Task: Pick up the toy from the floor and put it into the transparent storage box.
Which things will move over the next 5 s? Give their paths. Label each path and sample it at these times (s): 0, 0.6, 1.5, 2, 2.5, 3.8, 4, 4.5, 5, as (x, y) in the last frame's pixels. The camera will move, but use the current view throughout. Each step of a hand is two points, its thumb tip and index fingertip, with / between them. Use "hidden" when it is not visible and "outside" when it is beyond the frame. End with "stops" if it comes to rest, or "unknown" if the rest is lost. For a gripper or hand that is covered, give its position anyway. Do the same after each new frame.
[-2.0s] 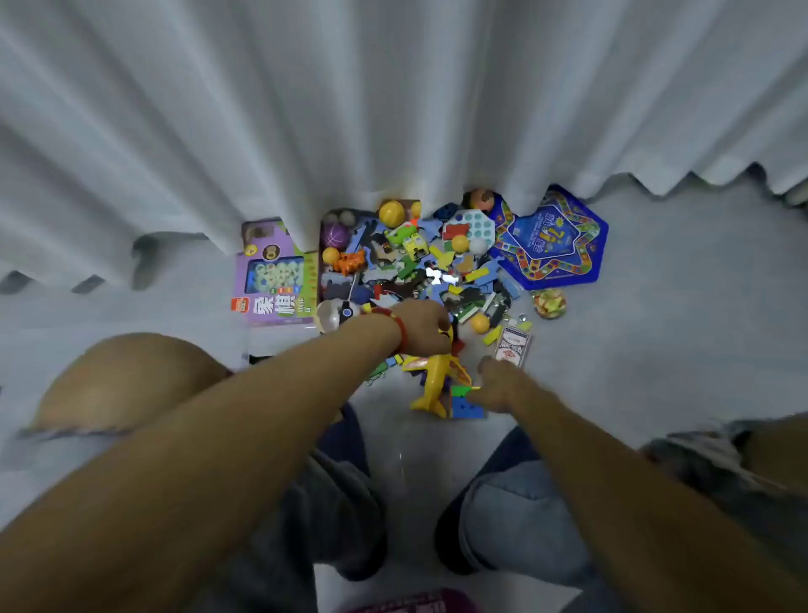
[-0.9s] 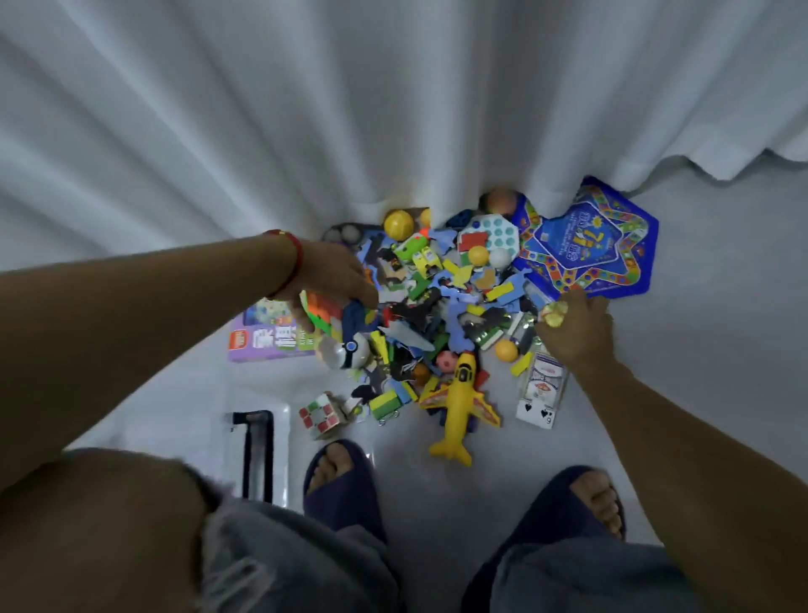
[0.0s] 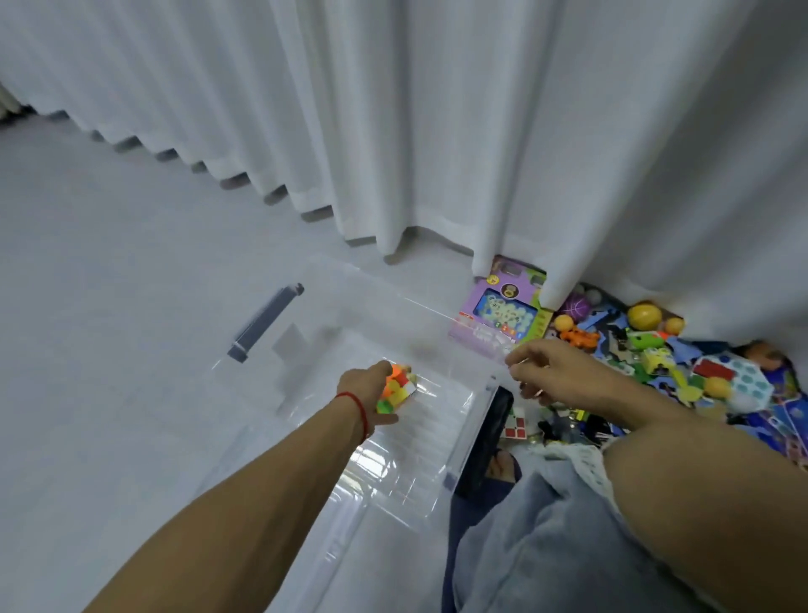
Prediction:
bright stickerless puzzle cube: (396, 387) (449, 392) stops
multicolored woven ball: (436, 362) (395, 372) stops
white-edged Rubik's cube: (514, 426) (532, 412) (562, 390) (369, 390) (341, 358) stops
white ball with black band: (551, 385) (547, 382) (598, 348) (405, 443) stops
purple ball: (576, 308) (576, 308) (576, 308) (576, 308) (576, 308) (609, 302) (615, 301) (451, 326) (319, 380)
large yellow ball: (644, 316) (644, 316) (644, 316) (644, 316) (644, 316) (624, 313) (636, 326) (505, 323) (401, 330)
left hand: (393, 368)/(393, 379) (533, 378)/(534, 367) (596, 399)/(566, 370) (381, 372)/(351, 379) (558, 311)/(558, 305) (588, 312)/(591, 295) (617, 310)/(608, 290) (450, 314)/(451, 314) (405, 338)/(412, 330)
right hand: (513, 367)/(508, 365) (563, 411)/(565, 375) (610, 325)/(613, 328) (444, 354)/(449, 362) (653, 369)/(644, 375) (647, 329)/(657, 300) (649, 328)/(671, 306) (529, 310)/(518, 307) (523, 351)/(518, 358)

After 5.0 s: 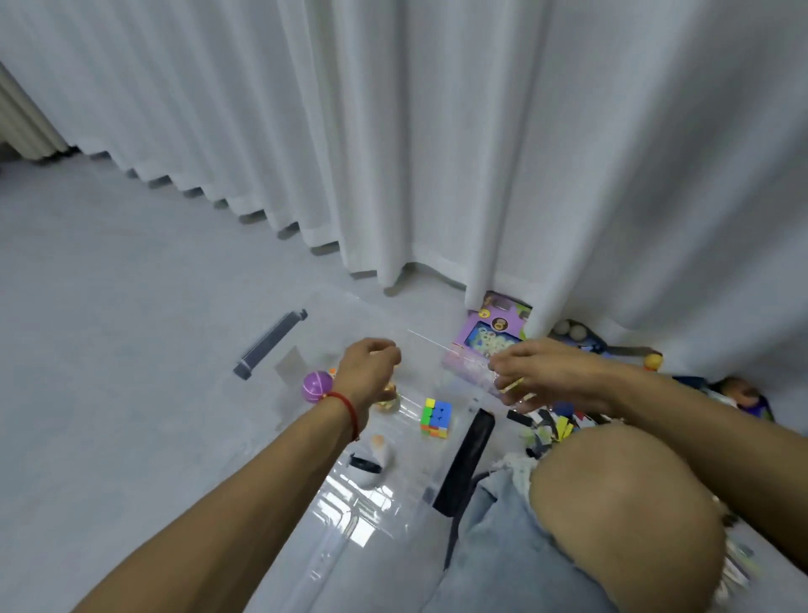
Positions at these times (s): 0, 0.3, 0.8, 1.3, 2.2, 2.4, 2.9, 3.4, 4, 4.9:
large yellow ball: (393, 356) (345, 357) stops
mint octagonal pop-it toy: (716, 417) (716, 417) (716, 417) (703, 413) (747, 385) (668, 342) (343, 412) stops
red domino blocks: (697, 407) (697, 407) (697, 407) (697, 407) (724, 380) (636, 340) hidden hidden hidden (409, 433)
small yellow cartoon toy: (642, 394) (642, 394) (642, 394) (654, 394) (632, 353) (574, 339) (321, 405) (321, 424) hidden hidden
yellow toy airplane: (627, 519) (627, 519) (627, 519) (627, 519) (627, 519) hidden hidden hidden (587, 540) (636, 487)
left hand: (394, 357)/(401, 350) (563, 360)/(574, 354) (673, 391)/(671, 394) (650, 407)/(650, 379) (647, 374)/(619, 360) (579, 356)/(563, 349) (325, 387)/(312, 388) (524, 366)/(526, 354) (584, 478)/(593, 451) (578, 413)/(580, 413)
right hand: (497, 371)/(494, 378) (719, 395)/(713, 403) (783, 462)/(783, 463) (724, 406)/(743, 417) (785, 366)/(786, 366) (715, 329)/(709, 331) (438, 332)/(432, 331) (654, 374)/(647, 381) (656, 550)/(626, 502) (677, 497)/(685, 450)

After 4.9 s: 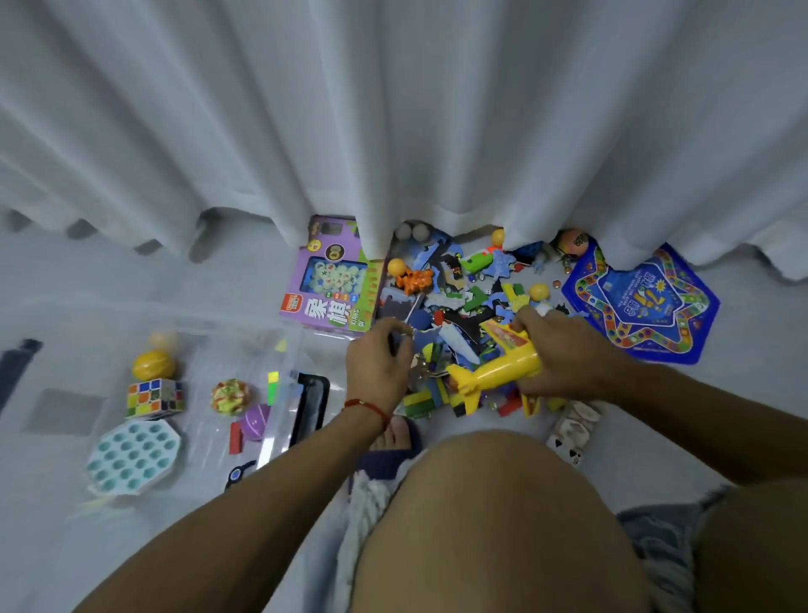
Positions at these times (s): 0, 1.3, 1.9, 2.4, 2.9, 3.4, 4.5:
yellow toy airplane: (500, 369) (175, 453) stops
blue-backed flat puzzle piece: (398, 339) (156, 476) stops
small pink spotted ball: (487, 373) (487, 373) (493, 374) (499, 386) hidden hidden hidden
pack of playing cards: (573, 431) (573, 431) (578, 397) (592, 405) (370, 264) (96, 445) (260, 458)
left hand: (407, 337)/(410, 336) (423, 332)/(420, 313) (489, 377)/(494, 358) (501, 382)/(505, 360) (213, 348)/(211, 358) (90, 427)/(73, 450) (226, 388)/(237, 396)
right hand: (513, 388)/(516, 333) (583, 308)/(580, 310) (548, 409)/(592, 384) (605, 378)/(596, 371) (346, 266)/(346, 260) outside/(73, 365) (216, 326)/(232, 333)

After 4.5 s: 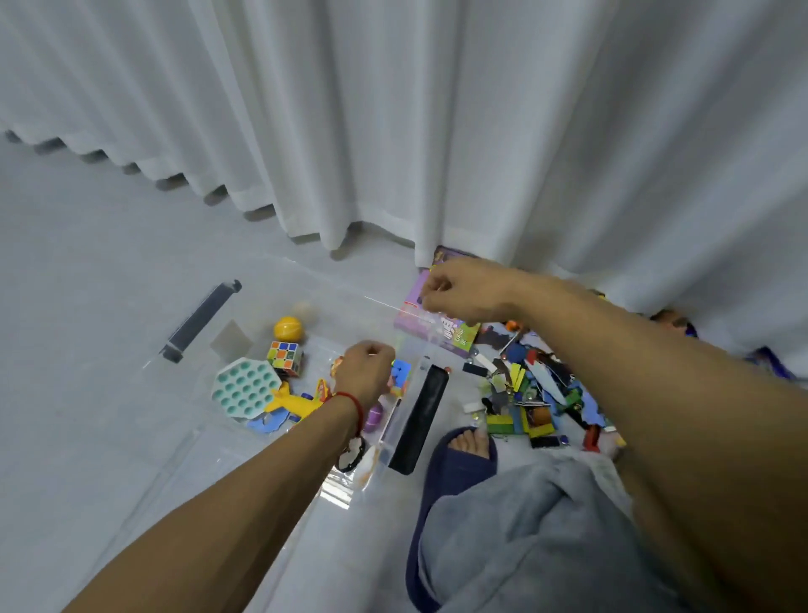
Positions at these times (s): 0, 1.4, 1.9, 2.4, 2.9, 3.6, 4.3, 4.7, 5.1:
blue perforated ball: hidden (617, 329) (599, 345) (359, 339) (329, 360) stops
pink and brown cartoon ball: (669, 320) (665, 347) (642, 388) (550, 324) (312, 367) stops
black animal puzzle piece: (556, 368) (556, 368) (556, 368) (556, 368) (556, 368) (556, 368) (531, 360) (544, 370) (555, 378)
blue and gray animal puzzle piece: (597, 395) (597, 395) (597, 395) (597, 395) (597, 395) (597, 395) (542, 385) (555, 392) (574, 399)
left hand: (391, 353)/(395, 362) (626, 321)/(643, 308) (640, 340)/(634, 312) (384, 312)/(377, 325) (247, 358)/(249, 362) (525, 347)/(529, 340) (538, 384)/(544, 354) (547, 382)/(560, 360) (564, 381)/(575, 367)
right hand: (430, 300)/(431, 309) (657, 345)/(691, 331) (674, 355)/(669, 360) (528, 302)/(535, 316) (318, 307)/(338, 307) (635, 386)/(632, 373) (545, 383)/(564, 357) (569, 393)/(576, 371) (582, 388)/(587, 376)

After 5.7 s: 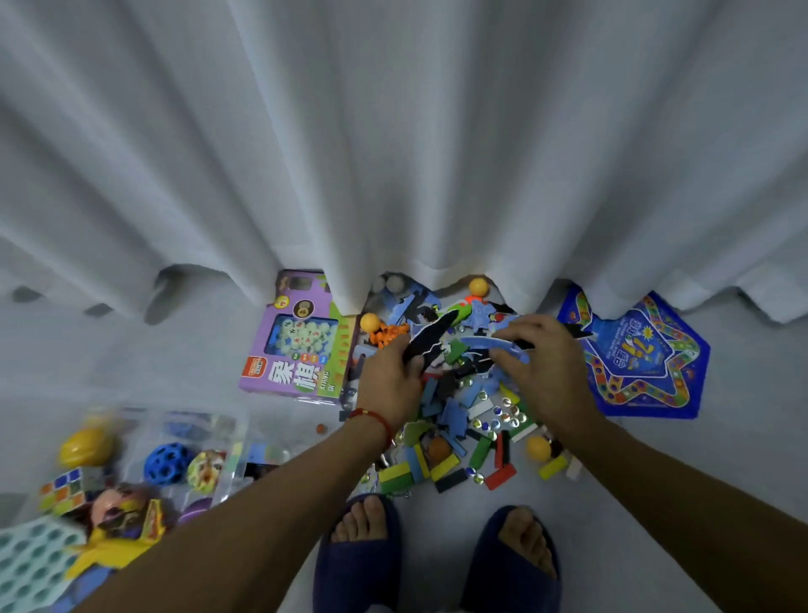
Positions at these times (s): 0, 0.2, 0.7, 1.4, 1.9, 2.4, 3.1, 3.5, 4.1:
black animal puzzle piece: (431, 335) (338, 335) (91, 573) (62, 592) (62, 592) (62, 592) (62, 592) (62, 592) hidden
blue and gray animal puzzle piece: (492, 345) (435, 331) (121, 476) (85, 553) stops
small dark orange ball: (438, 449) (438, 449) (438, 449) (438, 449) (438, 449) (443, 449) (451, 449) (460, 438) (102, 498)
small green keychain toy: (396, 483) (396, 483) (396, 483) (396, 483) (396, 483) (398, 472) (400, 457) (393, 453) (11, 602)
left hand: (415, 353)/(420, 351) (326, 372)/(338, 365) outside (264, 450)/(278, 417) (401, 481)/(391, 440) (402, 479)/(405, 437) (410, 448)/(401, 455) (392, 433)/(403, 441) outside
right hand: (497, 353)/(499, 335) (427, 347)/(428, 339) outside (389, 398)/(396, 383) (476, 495)/(459, 421) (441, 474)/(432, 441) (455, 470)/(447, 443) (459, 439)/(463, 435) (90, 494)/(107, 493)

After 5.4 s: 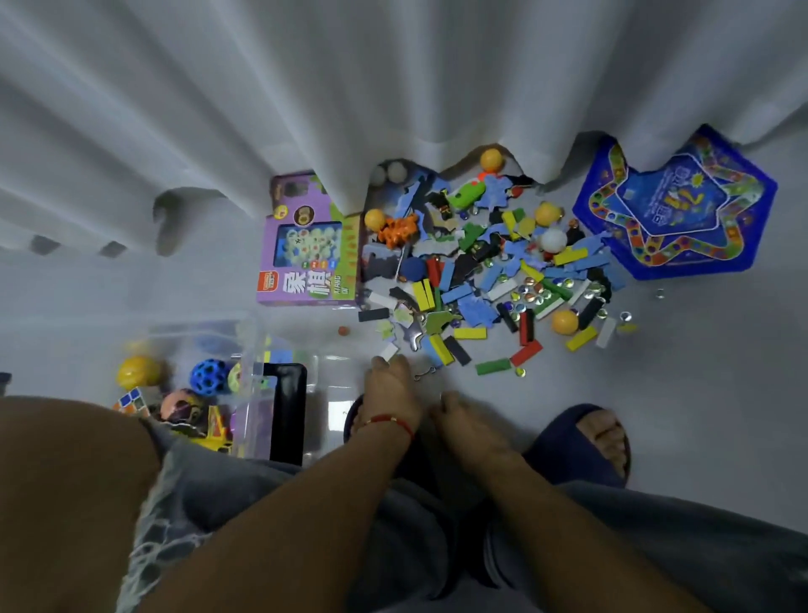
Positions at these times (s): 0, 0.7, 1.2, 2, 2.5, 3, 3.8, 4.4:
white domino block: (389, 351) hidden hidden (413, 385) (436, 391) (127, 284) hidden hidden
glass marbles: hidden hidden hidden (526, 345) (438, 333) (301, 315) hidden hidden
left hand: (401, 394)/(403, 370) (395, 364)/(398, 349) (400, 359)/(395, 342) (422, 351)/(430, 368) (435, 352)/(456, 372) (135, 218)/(142, 213) outside (414, 273)/(418, 284)
right hand: (433, 415)/(438, 408) (428, 386)/(419, 360) (437, 384)/(438, 367) (533, 310)/(527, 334) (522, 373)/(545, 369) (286, 292)/(269, 304) (93, 302)/(129, 313) (604, 263)/(613, 263)

